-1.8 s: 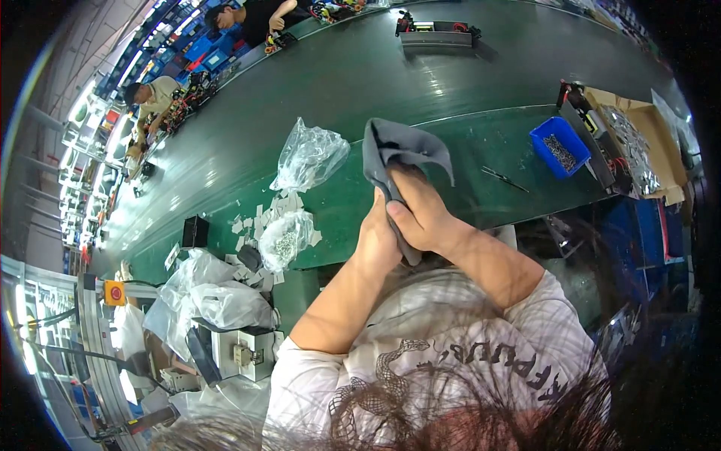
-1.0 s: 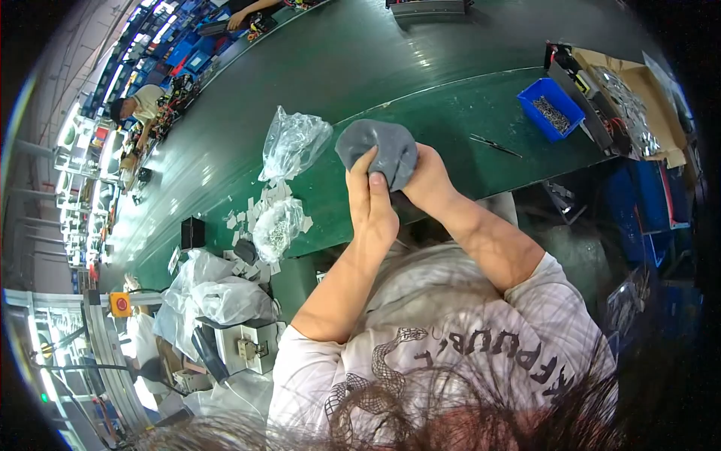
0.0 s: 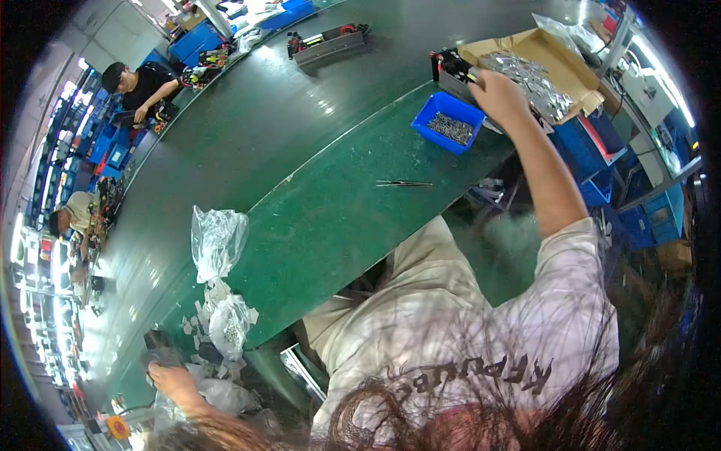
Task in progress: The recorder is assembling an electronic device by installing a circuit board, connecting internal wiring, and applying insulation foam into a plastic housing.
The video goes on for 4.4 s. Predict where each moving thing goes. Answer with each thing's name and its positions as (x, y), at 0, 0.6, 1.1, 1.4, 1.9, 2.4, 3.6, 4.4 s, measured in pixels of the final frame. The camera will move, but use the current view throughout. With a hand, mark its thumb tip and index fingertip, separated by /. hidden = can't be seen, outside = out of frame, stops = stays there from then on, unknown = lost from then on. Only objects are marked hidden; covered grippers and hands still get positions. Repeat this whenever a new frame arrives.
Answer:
gray cloth: (164, 356) (188, 327) (199, 339) stops
open black inverter with circuit board: (479, 83) (477, 73) (354, 191) (335, 253) (339, 269) stops
left hand: (168, 363)/(155, 357) (209, 335)/(188, 324) (246, 272)/(275, 248) (277, 296)/(281, 278) (290, 296)/(267, 286) (286, 304)/(277, 297) (266, 320)/(275, 314) (269, 329)/(275, 314)
right hand: (469, 90)/(478, 86) (487, 99)/(502, 98) (394, 216)/(411, 198) (373, 264)/(380, 251) (377, 270)/(377, 265) (368, 275)/(369, 264) (361, 267)/(372, 258) (364, 247)/(379, 252)

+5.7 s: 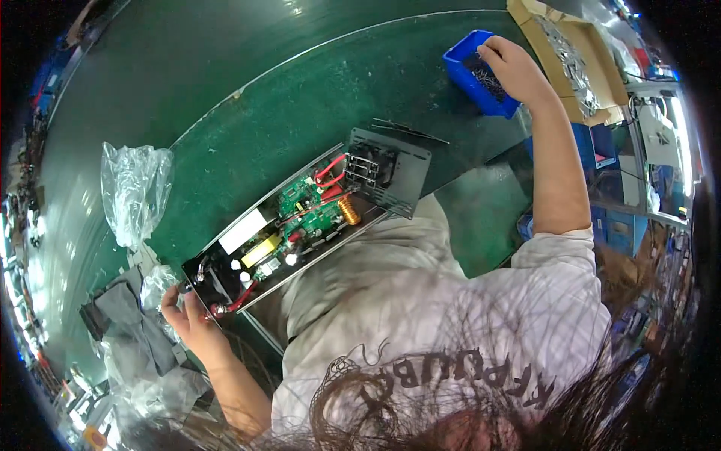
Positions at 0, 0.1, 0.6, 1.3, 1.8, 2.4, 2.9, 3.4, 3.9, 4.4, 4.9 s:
left hand: (187, 297)/(177, 291) (184, 318)/(176, 314) (335, 322)/(333, 310) (318, 280)/(325, 259) (317, 259)/(322, 242) (316, 262)/(318, 251) (318, 260)/(319, 250) (316, 268)/(318, 265) (315, 255)/(308, 251) (314, 271)/(312, 255) (320, 253)/(317, 246)
right hand: (480, 48)/(486, 50) (488, 50)/(490, 54) (348, 310)/(349, 301) (349, 240)/(352, 238) (352, 234)/(341, 230) (353, 231)/(343, 226) (353, 223)/(351, 214) (357, 234)/(350, 222) (363, 238)/(363, 230) (369, 244)/(357, 229) (353, 237)/(347, 231)

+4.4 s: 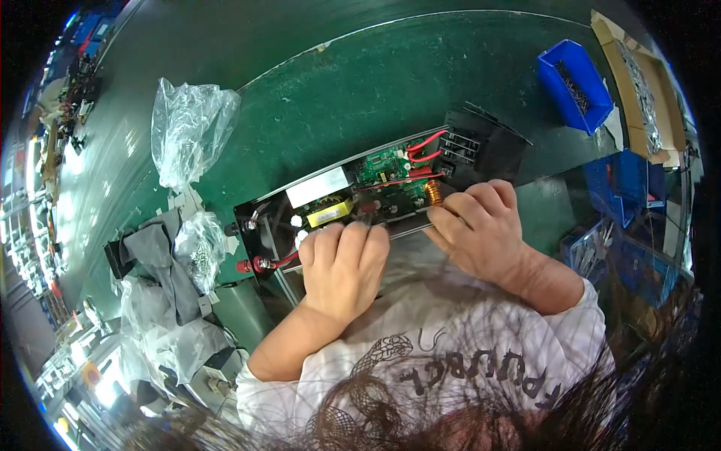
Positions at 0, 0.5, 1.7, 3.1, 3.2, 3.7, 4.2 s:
open black inverter with circuit board: (360, 197) (352, 194) (358, 177) (353, 178) (351, 179) (353, 183) (348, 187)
left hand: (375, 245)/(378, 228) (385, 228)/(385, 220) (204, 249)/(204, 250) (341, 258)/(358, 260) (338, 261)/(355, 265) (336, 262)/(352, 274) (347, 266)/(356, 275)
right hand: (437, 230)/(431, 212) (424, 219)/(419, 212) (438, 252)/(433, 244) (374, 233)/(370, 229) (370, 233)/(366, 230) (369, 233)/(369, 231) (366, 231)/(365, 223)

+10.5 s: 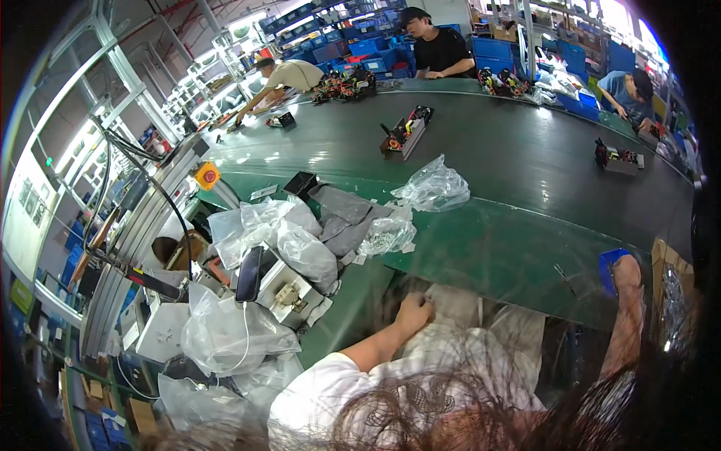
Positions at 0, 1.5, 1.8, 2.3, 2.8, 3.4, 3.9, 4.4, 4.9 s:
open black inverter with circuit board: (407, 133) (455, 126) (468, 136) (468, 130) (468, 232) (472, 264) (473, 262) (481, 249) (485, 230)
left hand: (434, 299)/(431, 297) (444, 145)/(438, 139) (480, 147)/(473, 138) (480, 144)/(471, 138) (474, 267)/(462, 252) (475, 296)/(461, 287) (380, 243)/(393, 240) (404, 241)/(399, 232) (431, 305)/(447, 244)
right hand: (618, 267)/(620, 267) (526, 311)/(529, 313) (529, 306)/(534, 307) (525, 311)/(529, 313) (531, 299)/(532, 301) (555, 296)/(556, 296) (468, 305)/(466, 295) (474, 312)/(472, 304) (479, 314)/(477, 307)

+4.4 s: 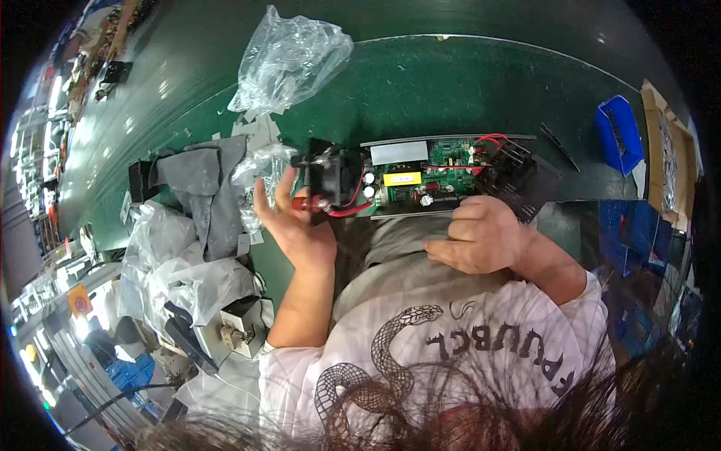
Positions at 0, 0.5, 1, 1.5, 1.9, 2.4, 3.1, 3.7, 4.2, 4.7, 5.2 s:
open black inverter with circuit board: (422, 175) (428, 186) (431, 187) (436, 179) (439, 180) (448, 182) (437, 181) (442, 177) (441, 175) (450, 171) (449, 171)
left hand: (287, 213)/(272, 173) (378, 268)/(354, 169) (398, 243)/(360, 164) (390, 235)/(382, 140) (399, 228)/(383, 140) (410, 241)/(392, 149) (379, 247)/(368, 154) (415, 246)/(384, 149) (424, 249)/(386, 149) (412, 238)/(391, 147) (408, 233)/(395, 145)
right hand: (441, 249)/(435, 244) (451, 256)/(444, 251) (453, 262)/(449, 256) (451, 267)/(444, 261) (450, 268)/(445, 260) (455, 270)/(439, 256) (446, 240)/(441, 228) (473, 213)/(469, 205) (491, 205)/(482, 196) (518, 203)/(502, 193) (521, 212)/(500, 186)

